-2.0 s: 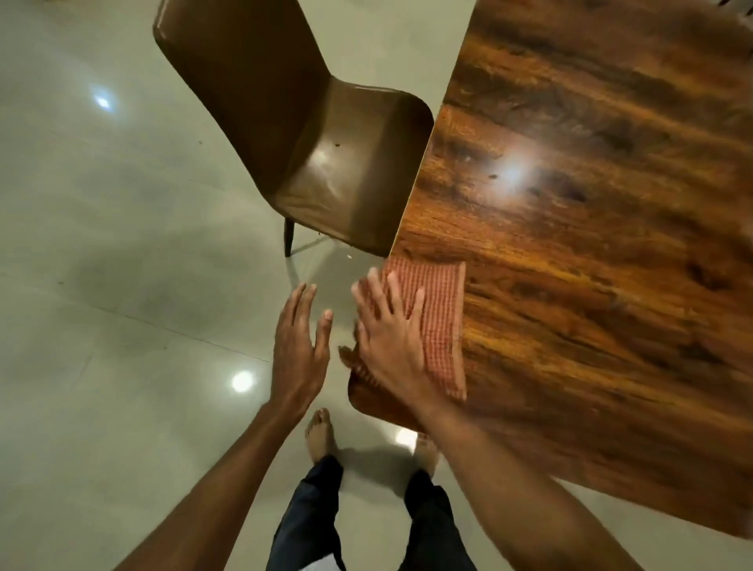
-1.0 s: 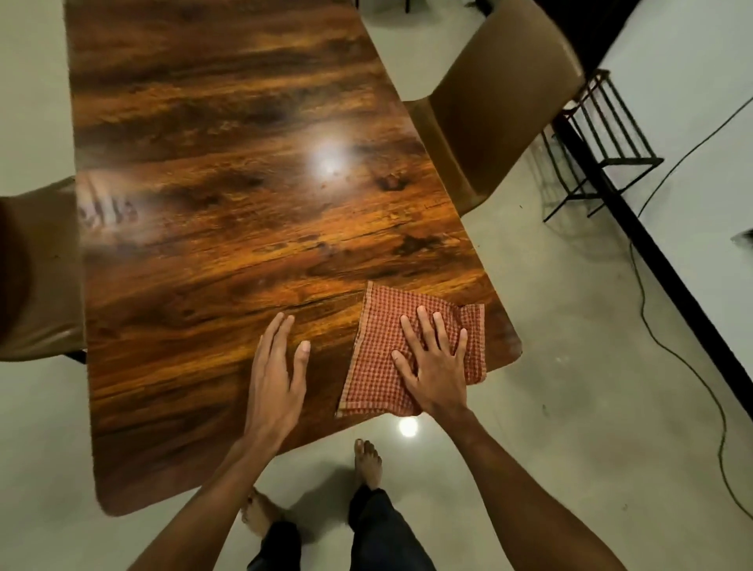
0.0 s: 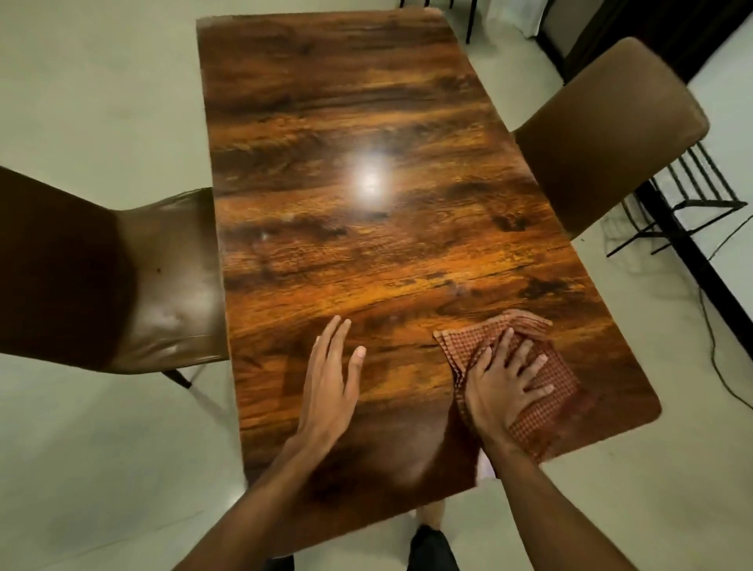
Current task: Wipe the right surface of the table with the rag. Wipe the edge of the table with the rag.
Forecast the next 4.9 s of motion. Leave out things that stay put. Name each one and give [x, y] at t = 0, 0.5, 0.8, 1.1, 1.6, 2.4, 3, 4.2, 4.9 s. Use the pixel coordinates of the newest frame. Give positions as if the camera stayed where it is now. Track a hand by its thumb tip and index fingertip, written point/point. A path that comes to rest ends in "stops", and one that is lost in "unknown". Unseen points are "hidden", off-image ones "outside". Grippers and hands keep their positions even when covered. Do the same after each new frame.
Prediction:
red checkered rag: [513, 379] [318, 332] [361, 317] [285, 266] [313, 253] [471, 208] [555, 354] [317, 395] [264, 321]
left hand: [358, 349]/[345, 319] [238, 315]/[238, 290] [281, 284]/[277, 263] [245, 241]/[240, 223] [250, 223]/[248, 207] [404, 206]/[400, 187] [392, 237]/[396, 217] [245, 304]/[271, 281] [163, 175]/[198, 164]
right hand: [487, 356]/[508, 341] [281, 336]/[283, 301] [336, 305]/[345, 275] [247, 263]/[245, 233] [298, 245]/[305, 218] [458, 194]/[472, 178] [539, 334]/[573, 340] [294, 371]/[328, 362] [251, 287]/[286, 285]

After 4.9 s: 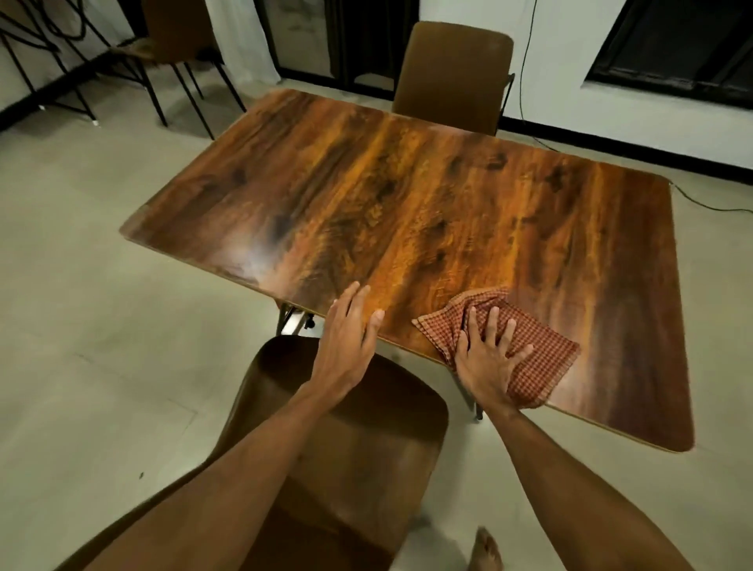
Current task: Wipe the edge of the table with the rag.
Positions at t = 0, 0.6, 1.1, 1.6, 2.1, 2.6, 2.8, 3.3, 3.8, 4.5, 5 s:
red checkered rag: [499, 345] [358, 299] [262, 267] [167, 228] [215, 218] [229, 191] [242, 162] [277, 109] [315, 118] [405, 141] [393, 167]
left hand: [379, 309]/[367, 287] [209, 303]/[209, 284] [123, 265]/[137, 253] [60, 209]/[77, 202] [144, 169]/[159, 167] [189, 139]/[198, 137] [197, 126]/[203, 124] [216, 92]/[223, 92] [260, 87]/[267, 87] [330, 100]/[335, 95] [336, 113]/[342, 108]
right hand: [459, 340]/[474, 314] [331, 298]/[345, 275] [239, 261]/[259, 242] [152, 241]/[161, 213] [188, 209]/[206, 189] [195, 188]/[209, 174] [223, 155]/[233, 142] [255, 100]/[264, 90] [301, 111]/[315, 102] [398, 131]/[414, 123] [381, 156]/[398, 153]

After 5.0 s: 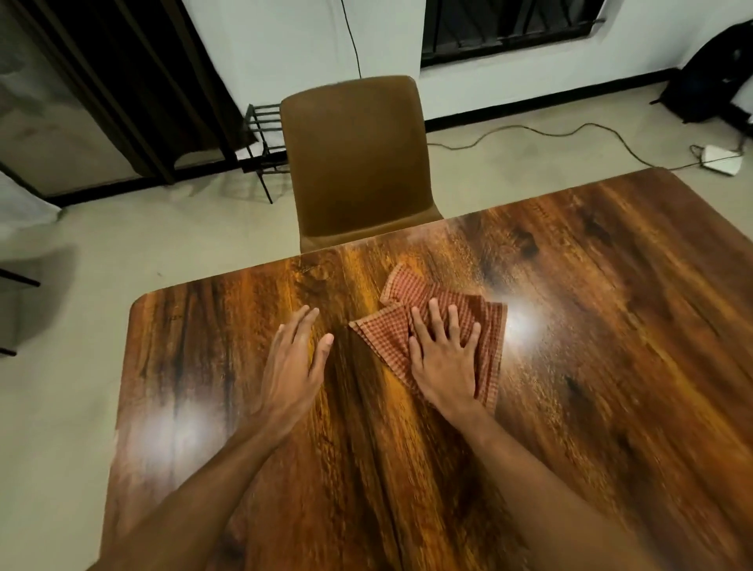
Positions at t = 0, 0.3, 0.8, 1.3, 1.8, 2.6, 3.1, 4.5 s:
red checkered rag: [438, 339] [379, 301] [433, 260] [431, 249] [466, 247] [528, 407] outside outside
left hand: [328, 334]/[316, 308] [302, 302]/[290, 277] [334, 285]/[326, 260] [384, 260]/[376, 235] [419, 246]/[410, 222] [437, 371]/[426, 342] [259, 520]/[261, 476] outside
right hand: [414, 337]/[419, 308] [346, 297]/[348, 272] [416, 248]/[427, 225] [420, 235]/[426, 214] [457, 234]/[462, 214] [522, 404]/[521, 369] outside/[255, 543] outside

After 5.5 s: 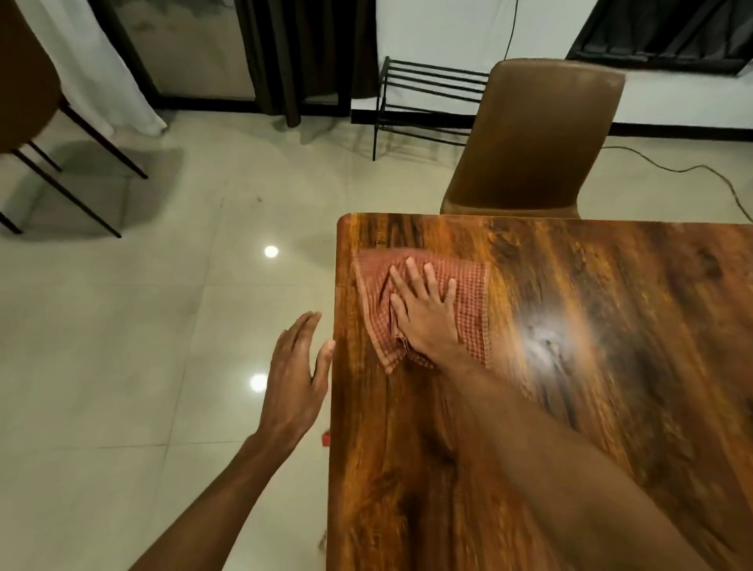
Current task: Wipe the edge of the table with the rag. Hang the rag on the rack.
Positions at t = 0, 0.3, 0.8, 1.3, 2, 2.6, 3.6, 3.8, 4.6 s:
red checkered rag: [422, 308] [399, 380] outside outside [241, 475] [236, 113] outside outside [419, 62]
left hand: [331, 342]/[317, 314] [321, 370]/[307, 342] outside outside [144, 461]/[158, 376] [146, 87]/[154, 37] outside outside [396, 59]/[398, 48]
right hand: [394, 299]/[395, 270] [358, 380]/[359, 341] outside outside [350, 444]/[346, 414] [317, 107]/[333, 55] outside outside [440, 72]/[441, 63]

